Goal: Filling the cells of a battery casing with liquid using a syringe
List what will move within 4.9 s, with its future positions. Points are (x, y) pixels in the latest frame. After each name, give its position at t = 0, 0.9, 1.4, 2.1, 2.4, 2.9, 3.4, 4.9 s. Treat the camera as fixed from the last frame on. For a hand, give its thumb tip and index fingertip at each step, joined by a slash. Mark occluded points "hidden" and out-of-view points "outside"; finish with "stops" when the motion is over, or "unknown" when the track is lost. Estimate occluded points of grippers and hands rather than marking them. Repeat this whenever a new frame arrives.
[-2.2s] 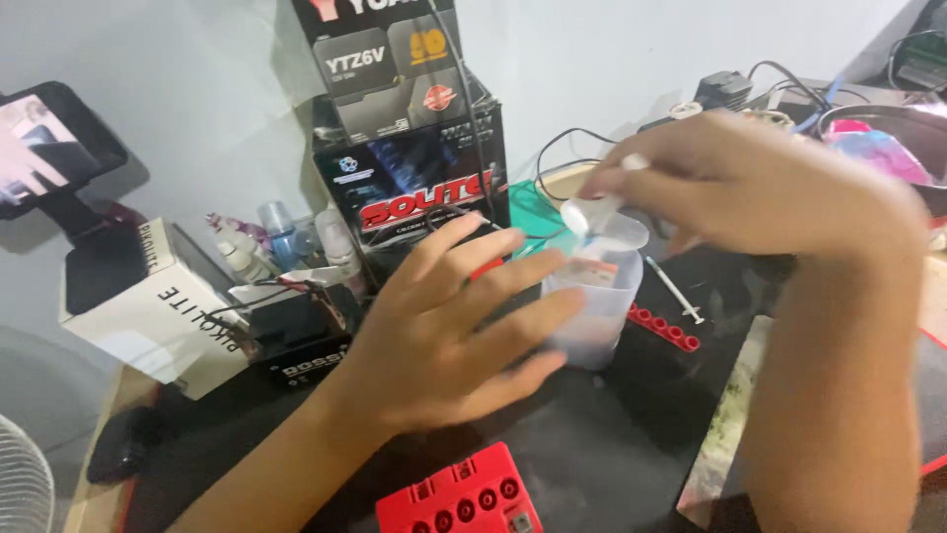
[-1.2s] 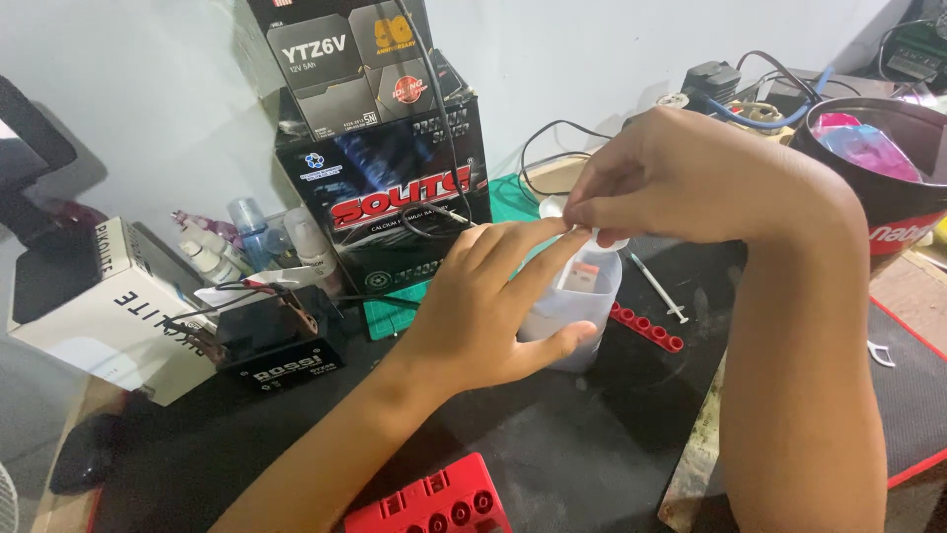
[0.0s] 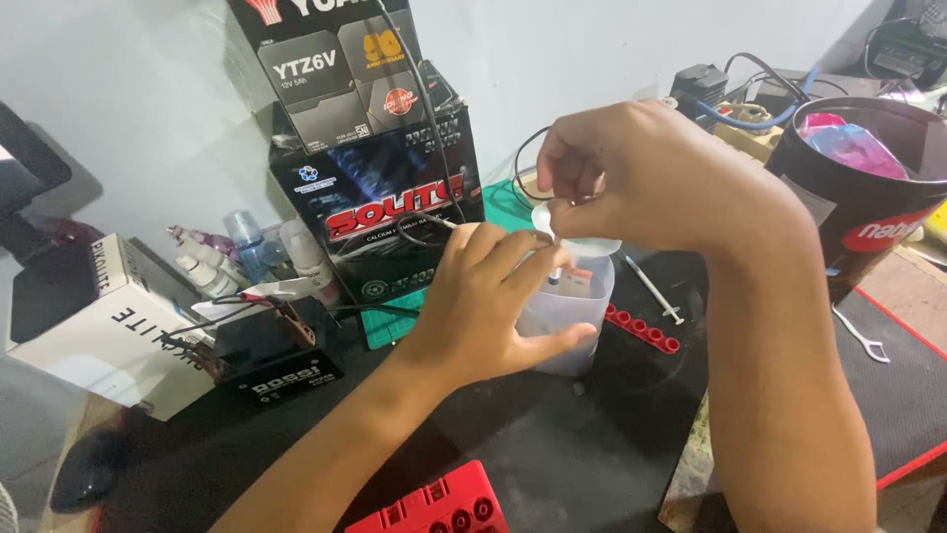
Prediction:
large clear syringe with blue tip: (556, 249) (553, 237) (558, 228) (557, 226) (553, 225) (548, 232) (544, 228) (637, 247)
left hand: (596, 329)/(564, 264) (594, 333)/(559, 253) (592, 333)/(563, 249) (589, 333)/(562, 241) (585, 333)/(557, 241) (577, 335)/(551, 242) (575, 335)/(549, 242) (591, 424)/(594, 304)
right hand: (573, 217)/(564, 205) (569, 195)/(548, 187) (569, 183)/(551, 177) (569, 179)/(549, 172) (560, 179)/(545, 171) (548, 184)/(536, 172) (549, 180)/(537, 171) (707, 208)/(610, 256)

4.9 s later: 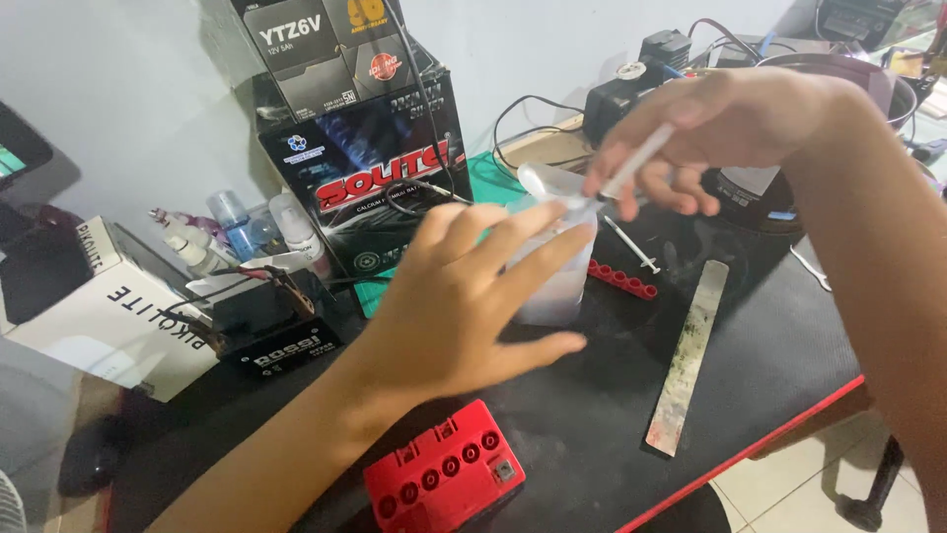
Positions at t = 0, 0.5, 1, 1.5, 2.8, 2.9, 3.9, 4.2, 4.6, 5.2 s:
large clear syringe with blue tip: (618, 178) (660, 120) (434, 336) (339, 394) (349, 498) (346, 495) (343, 478) (323, 479) (313, 490) (303, 494)
red six-cell battery casing: (442, 472) (443, 479) (463, 470) (467, 470) (476, 501) (475, 500) (468, 484) (469, 467) stops
left hand: (586, 339)/(583, 229) outside/(405, 430) outside/(412, 440) outside/(417, 443) outside/(408, 466) outside/(408, 466) outside/(402, 458) outside/(408, 451) outside/(405, 453) outside/(400, 466)
right hand: (678, 130)/(594, 193) (860, 30)/(654, 113) (441, 213)/(452, 344) (322, 307)/(374, 404) (283, 493)/(409, 524) (285, 488)/(404, 519) (276, 460)/(396, 502) (284, 434)/(356, 495) (255, 446)/(354, 498) (254, 492)/(342, 512)

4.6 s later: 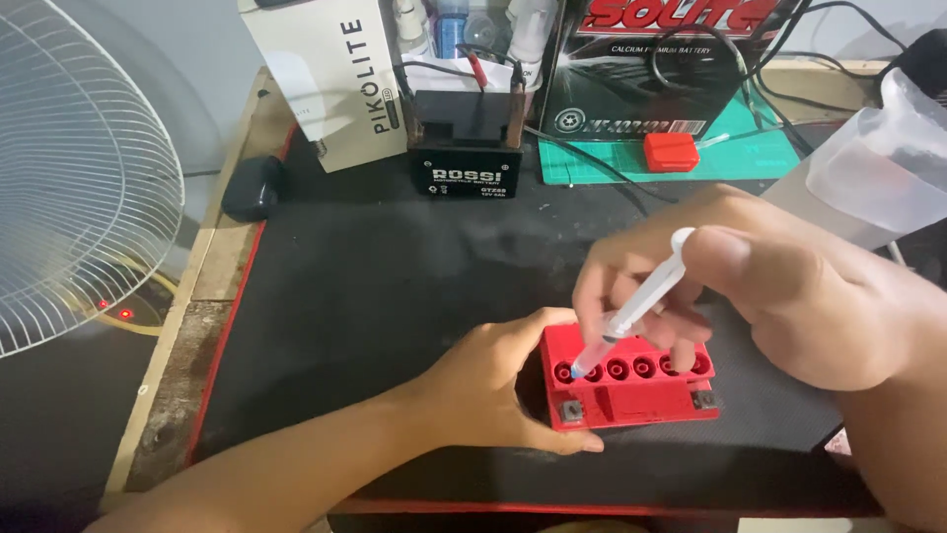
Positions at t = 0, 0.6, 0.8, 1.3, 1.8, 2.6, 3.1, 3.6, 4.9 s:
large clear syringe with blue tip: (624, 318) (622, 317) (624, 309) (620, 313) (628, 316) (616, 312) (621, 326) (602, 348) outside
red six-cell battery casing: (627, 375) (627, 374) (627, 376) (627, 366) (617, 366) (616, 376) (606, 384) (615, 382) (587, 359)
left hand: (587, 453)/(589, 330) (588, 452)/(580, 341) (587, 455)/(570, 349) (589, 453)/(591, 329) (594, 450)/(571, 352) (592, 453)/(577, 349) (594, 445)/(595, 343) (591, 436)/(603, 351) (642, 412)/(632, 251)
right hand: (691, 227)/(600, 349) (664, 284)/(596, 356) (582, 345)/(598, 352) (593, 350)/(588, 337) (712, 210)/(580, 402) (627, 246)/(617, 354) (615, 304)/(627, 361) (617, 331)/(643, 356) outside

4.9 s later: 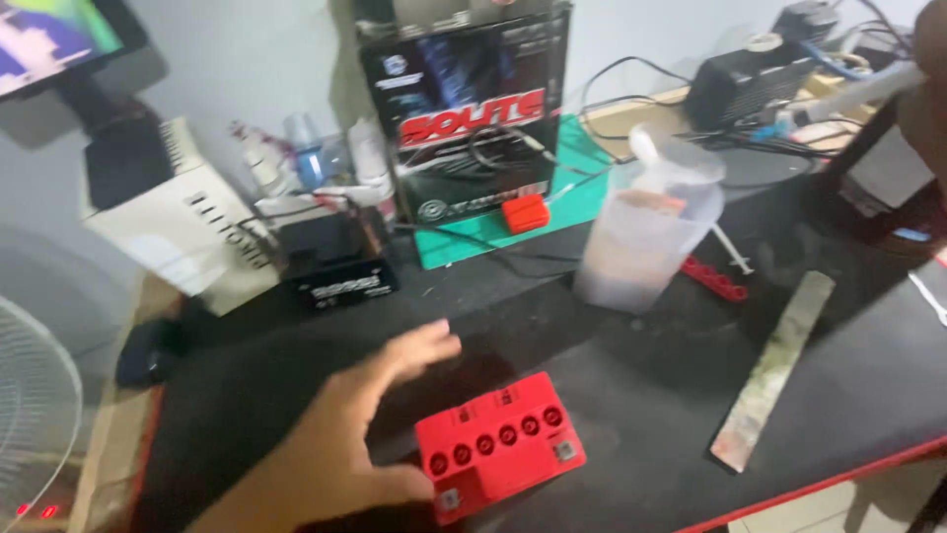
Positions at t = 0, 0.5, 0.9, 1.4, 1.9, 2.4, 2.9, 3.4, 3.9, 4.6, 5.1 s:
large clear syringe with blue tip: (843, 101) (678, 158) (673, 136) (668, 160) (667, 181) (660, 181) (666, 172) (671, 159) (677, 142) (676, 128) (671, 136)
left hand: (432, 495)/(445, 333) (691, 233)/(699, 169) (682, 256)/(694, 146) (685, 280)/(681, 164) (684, 280)/(677, 172) (677, 262)/(653, 172) (682, 255)/(656, 190) (682, 250)/(654, 185) (689, 247)/(661, 161) (689, 249)/(649, 161) (687, 255)/(661, 158)
right hand: (677, 165)/(762, 215) (684, 151)/(692, 153) (680, 110)/(697, 114) (679, 140)/(663, 125) (664, 147)/(653, 133) (649, 146)/(638, 125) (673, 123)/(676, 93) (691, 98)/(695, 66) (693, 73)/(703, 45) (684, 61)/(693, 39) (689, 75)/(695, 46)

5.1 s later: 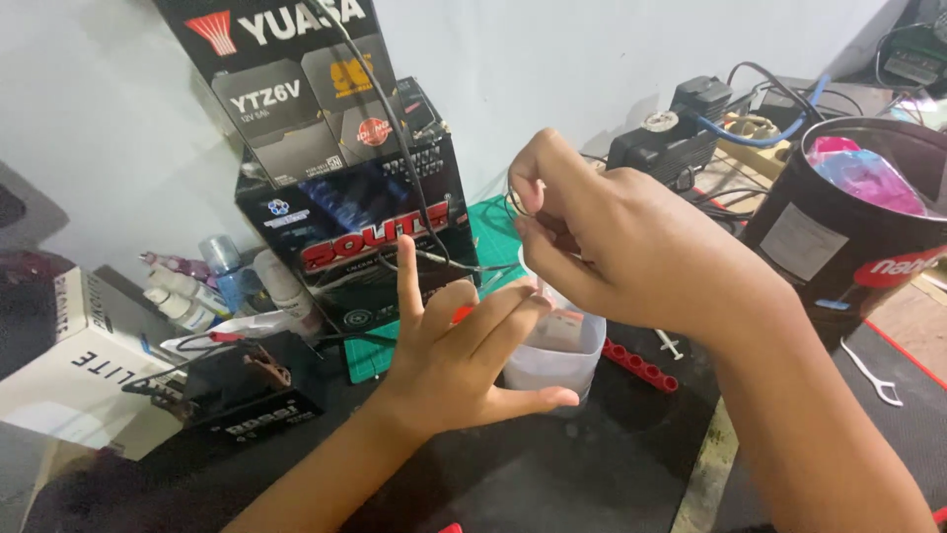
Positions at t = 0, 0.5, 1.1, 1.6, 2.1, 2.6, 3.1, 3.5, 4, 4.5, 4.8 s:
large clear syringe with blue tip: (540, 287) (544, 287) (540, 281) (546, 285) (559, 284) (541, 298) (586, 290) (622, 324) (672, 252) (474, 425) outside
red six-cell battery casing: (451, 530) (451, 530) (451, 530) (451, 530) (451, 530) (451, 530) (451, 530) (451, 530) outside outside outside
left hand: (583, 398)/(543, 297) (586, 402)/(545, 301) (583, 397)/(538, 295) (588, 403)/(558, 304) (600, 402)/(569, 314) (583, 409)/(554, 316) (613, 420)/(588, 307) outside/(492, 425) outside outside outside
right hand: (539, 236)/(534, 215) (538, 235)/(537, 217) (535, 229)/(535, 218) (543, 235)/(537, 212) (558, 222)/(568, 199) (520, 241)/(521, 226) (577, 253)/(556, 322) (675, 299)/(592, 329) (679, 220)/(637, 259) (600, 343)/(564, 461) (220, 525)/outside

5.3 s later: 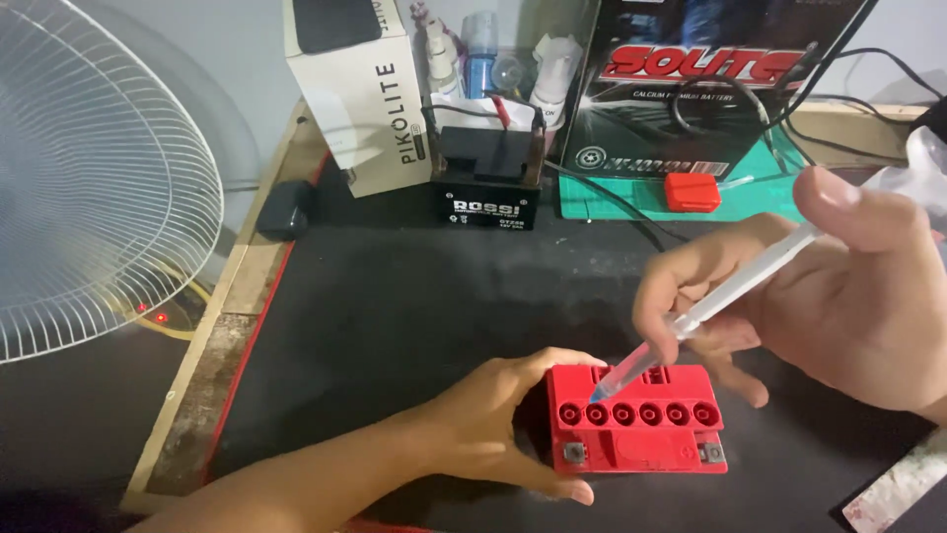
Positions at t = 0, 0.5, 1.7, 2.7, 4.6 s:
large clear syringe with blue tip: (698, 315) (680, 309) (615, 382) (608, 397) outside
left hand: (580, 499)/(604, 370) (579, 498)/(601, 370) (585, 499)/(589, 393) (591, 505)/(596, 401) (570, 504)/(589, 351)
right hand: (787, 198)/(666, 375) (766, 181)/(658, 360) (655, 325)/(591, 422) (637, 387)/(601, 420) outside

